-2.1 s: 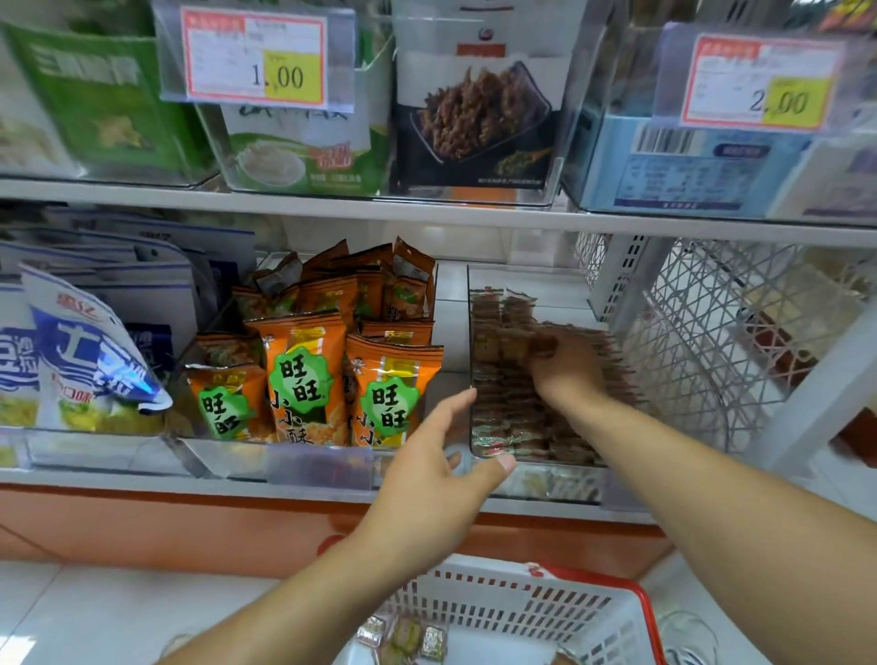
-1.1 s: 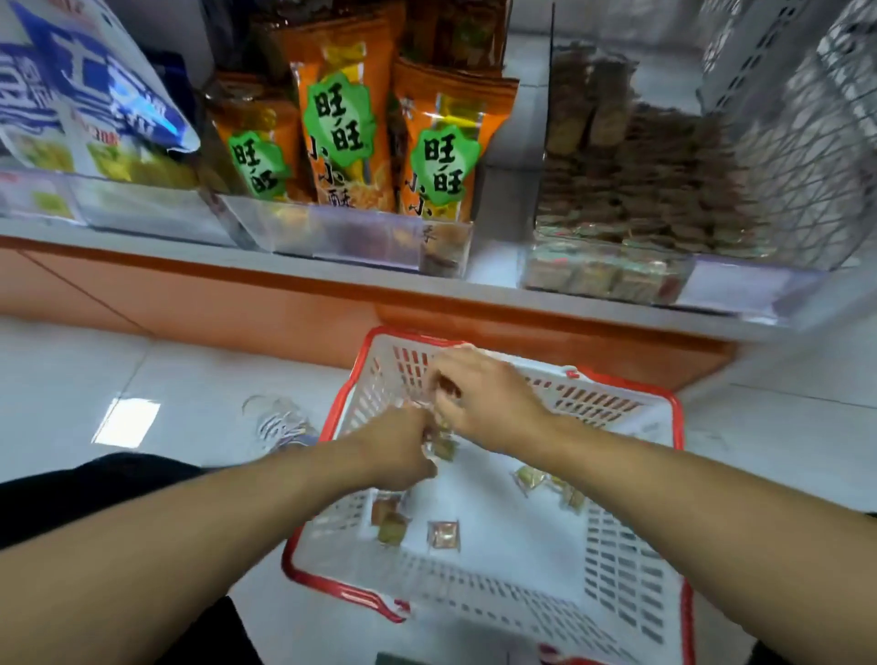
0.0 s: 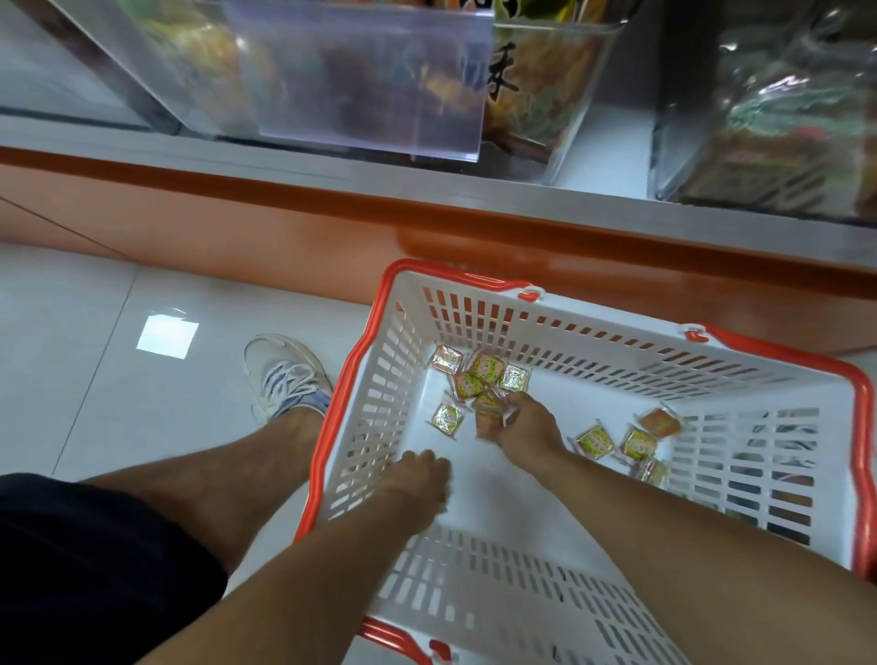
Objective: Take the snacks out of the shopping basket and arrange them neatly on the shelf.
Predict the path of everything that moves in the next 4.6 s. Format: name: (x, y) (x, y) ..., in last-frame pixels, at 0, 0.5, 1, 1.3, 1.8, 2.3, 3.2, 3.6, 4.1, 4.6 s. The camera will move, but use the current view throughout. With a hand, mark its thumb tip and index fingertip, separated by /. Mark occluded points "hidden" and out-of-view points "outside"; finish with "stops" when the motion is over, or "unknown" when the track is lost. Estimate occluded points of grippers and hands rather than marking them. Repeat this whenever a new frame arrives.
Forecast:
handful of wrapped snack cakes: hidden (448, 471) (568, 380) hidden hidden hidden hidden hidden outside hidden
small wrapped snack cake: (489, 424) (502, 415) (675, 376) hidden hidden hidden outside outside outside hidden
left hand: (440, 498)/(440, 471) (440, 480)/(440, 466) (546, 396)/(610, 357) unknown
right hand: (480, 423)/(497, 405) (495, 418)/(503, 397) (620, 370)/(591, 331) unknown

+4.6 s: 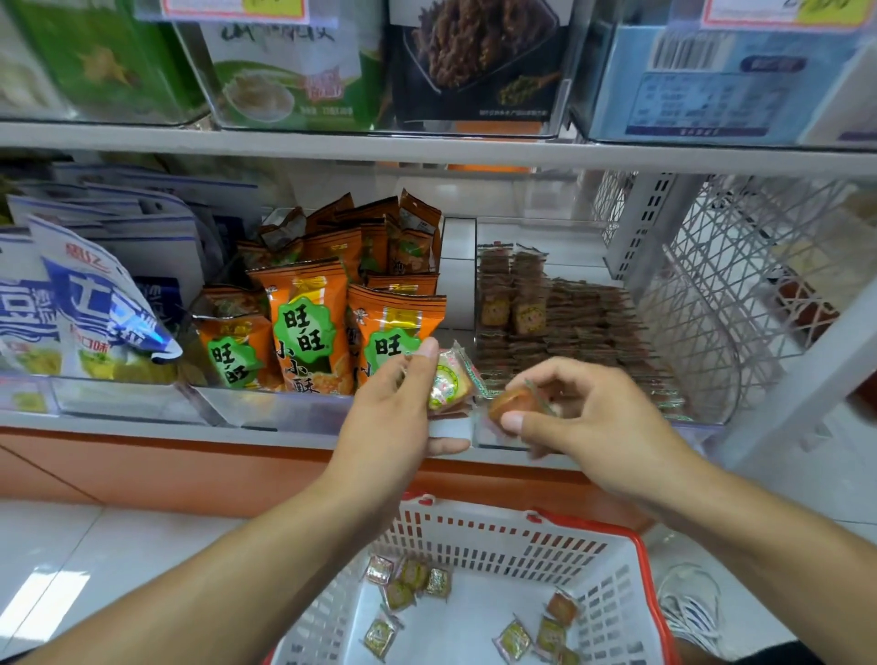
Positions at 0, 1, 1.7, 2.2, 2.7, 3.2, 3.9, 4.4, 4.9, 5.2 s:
handful of wrapped snack cakes: (449, 381) (467, 406) (471, 403) (449, 381) (461, 398) (453, 398) (487, 418) (584, 289) (564, 268) (559, 267)
small wrapped snack cake: (513, 407) (507, 380) (511, 419) (530, 348) (501, 325) stops
left hand: (431, 338)/(449, 357) (462, 385)/(483, 369) (475, 375)/(474, 361) (463, 355)/(462, 341) (477, 373)/(469, 347) (433, 343)/(467, 352) (518, 468)/(472, 338) (544, 407)/(540, 351) (548, 417)/(543, 355) (540, 421)/(543, 361)
right hand: (503, 422)/(508, 392) (510, 402)/(531, 351) (513, 431)/(510, 357) (535, 368)/(542, 332) (509, 333)/(494, 302) (508, 311)/(507, 282) (492, 430)/(478, 382) (574, 292)/(590, 266) (564, 259)/(570, 243) (559, 270)/(565, 241)

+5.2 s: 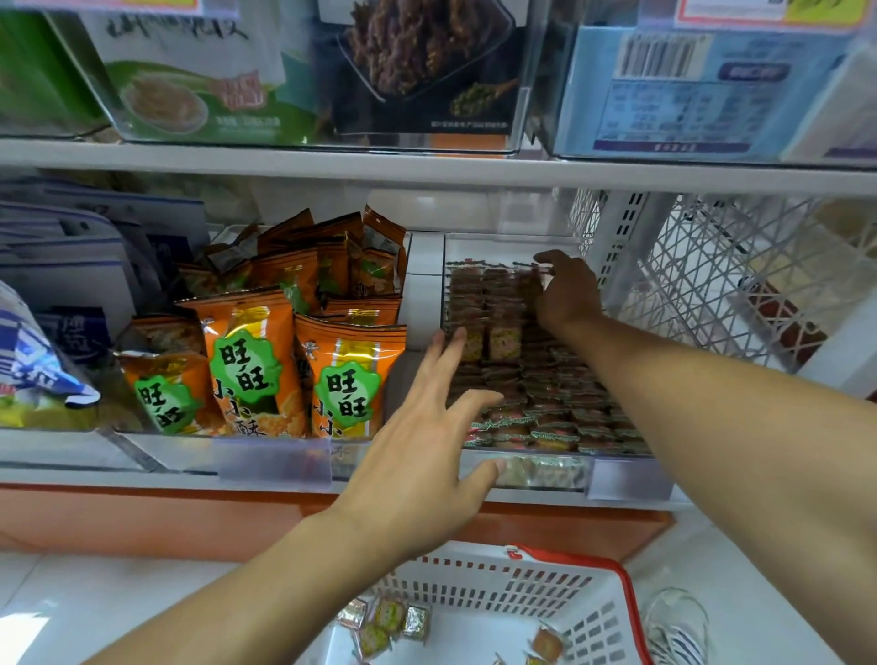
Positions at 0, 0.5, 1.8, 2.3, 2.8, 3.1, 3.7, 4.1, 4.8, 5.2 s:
handful of wrapped snack cakes: (544, 646) (544, 646) outside outside outside outside (473, 496) (476, 464) (433, 446) (431, 431)
left hand: (510, 461)/(512, 394) (428, 646)/(415, 613) outside/(420, 654) outside outside outside (460, 480)/(486, 479) (474, 431)/(504, 426) (451, 471)/(459, 448) (455, 462)/(430, 402)
right hand: (531, 288)/(538, 257) (470, 477)/(456, 489) outside outside/(435, 639) outside outside/(438, 640) (490, 533)/(480, 451) (488, 512)/(467, 437) (513, 461)/(491, 419) (507, 464)/(492, 437)

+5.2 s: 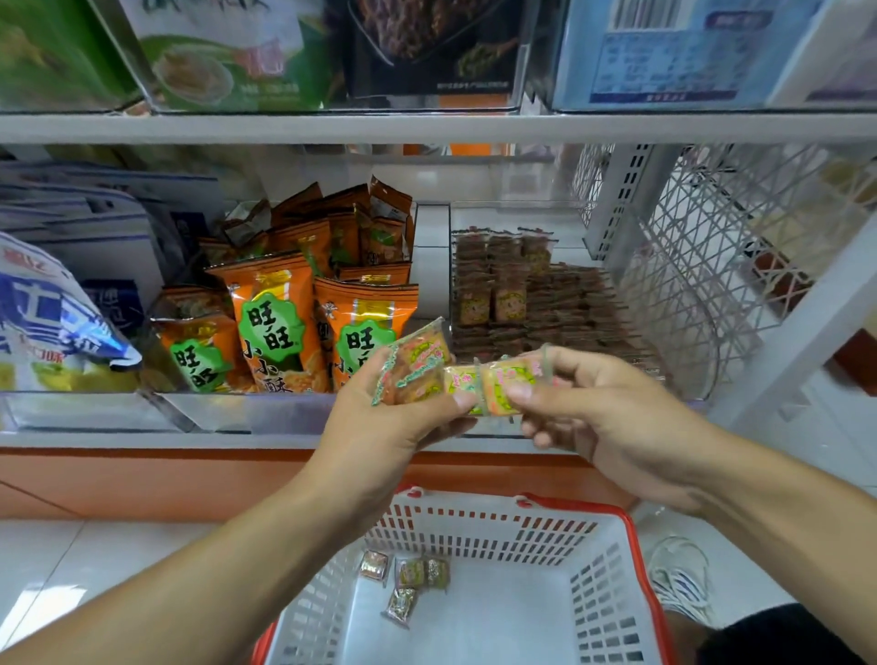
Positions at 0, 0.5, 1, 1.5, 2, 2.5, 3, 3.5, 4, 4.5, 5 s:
handful of wrapped snack cakes: (445, 377) (443, 389) (473, 434) (459, 338) (504, 344) (486, 347) (487, 349) (444, 386) (498, 362) (491, 375) (532, 328)
stack of wrapped snack cakes: (518, 383) (515, 378) (488, 451) (511, 393) (547, 258) (530, 259) (534, 254) (545, 277) stops
left hand: (468, 403)/(442, 356) (464, 398)/(470, 379) (473, 382)/(504, 387) (476, 328)/(493, 324) (519, 344)/(530, 330) (499, 349)/(510, 336) (496, 355)/(491, 344) (441, 301)/(487, 361) (475, 385)/(471, 347) (492, 398)/(479, 342) (510, 383)/(487, 299)
right hand: (516, 401)/(501, 382) (522, 405)/(508, 379) (504, 475)/(464, 394) (513, 424)/(511, 358) (542, 274)/(551, 240) (529, 284)/(525, 241) (538, 273)/(529, 220) (508, 353)/(501, 316) (525, 375)/(515, 323) (507, 379)/(504, 347) (524, 343)/(537, 314)

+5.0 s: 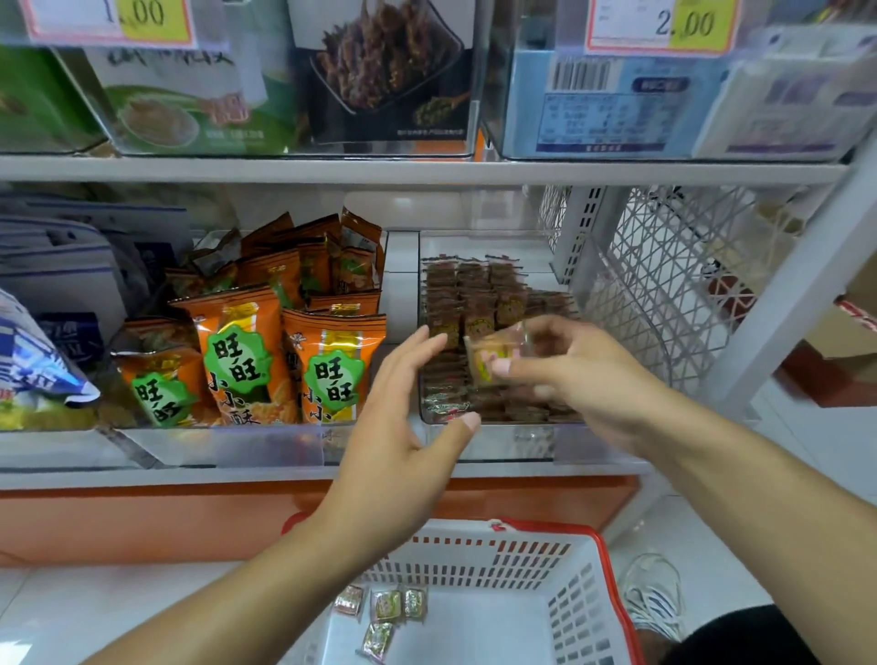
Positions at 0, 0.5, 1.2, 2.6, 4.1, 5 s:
handful of wrapped snack cakes: (496, 357) (515, 310) (511, 323) hidden (512, 323) (512, 323)
bunch of four wrapped snack cakes: (384, 610) (384, 610) (384, 610) (381, 611) (409, 514) (454, 478)
left hand: (474, 411)/(451, 330) (486, 423)/(469, 343) unknown
right hand: (488, 371)/(501, 342) (529, 328)/(513, 279) (528, 331)/(508, 292) (389, 606)/(417, 579) (424, 520)/(411, 476) (491, 492)/(461, 432)

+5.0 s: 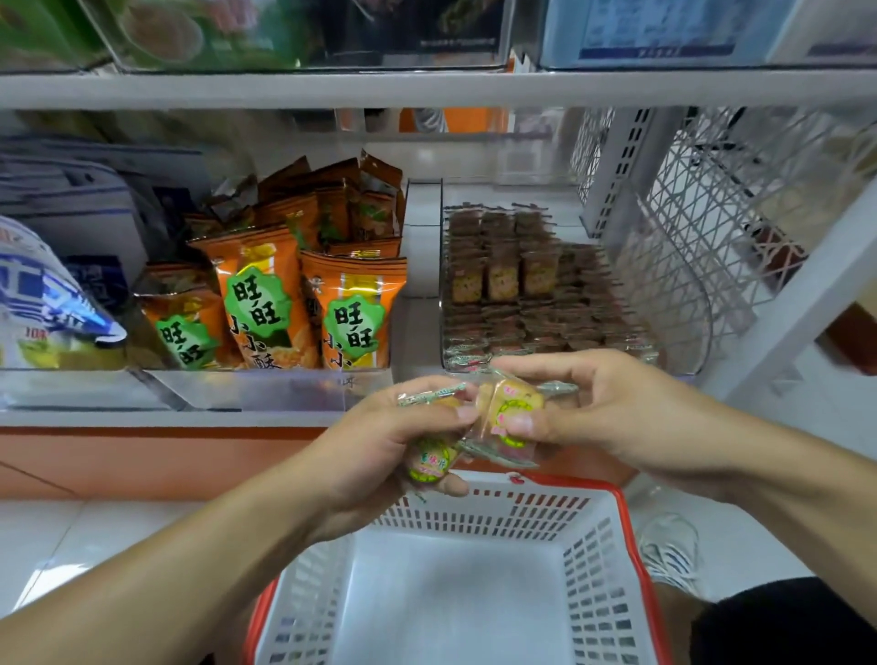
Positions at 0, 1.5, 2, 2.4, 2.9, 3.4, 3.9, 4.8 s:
bunch of four wrapped snack cakes: (477, 421) (451, 393) (450, 432) (459, 427) (561, 332) (577, 237) (568, 231) (563, 234)
left hand: (481, 408)/(499, 397) (406, 344)/(438, 338) (409, 341)/(490, 394) (440, 350)/(498, 394) (473, 292)/(564, 345) (561, 328)/(533, 285) (571, 334)/(522, 288) (572, 340)/(513, 301)
right hand: (516, 433)/(485, 376) (466, 427)/(427, 402) (461, 482)/(438, 391) (443, 486)/(431, 373) (539, 374)/(527, 282) (575, 238)/(583, 233) (574, 243)/(571, 200) (538, 291)/(539, 247)

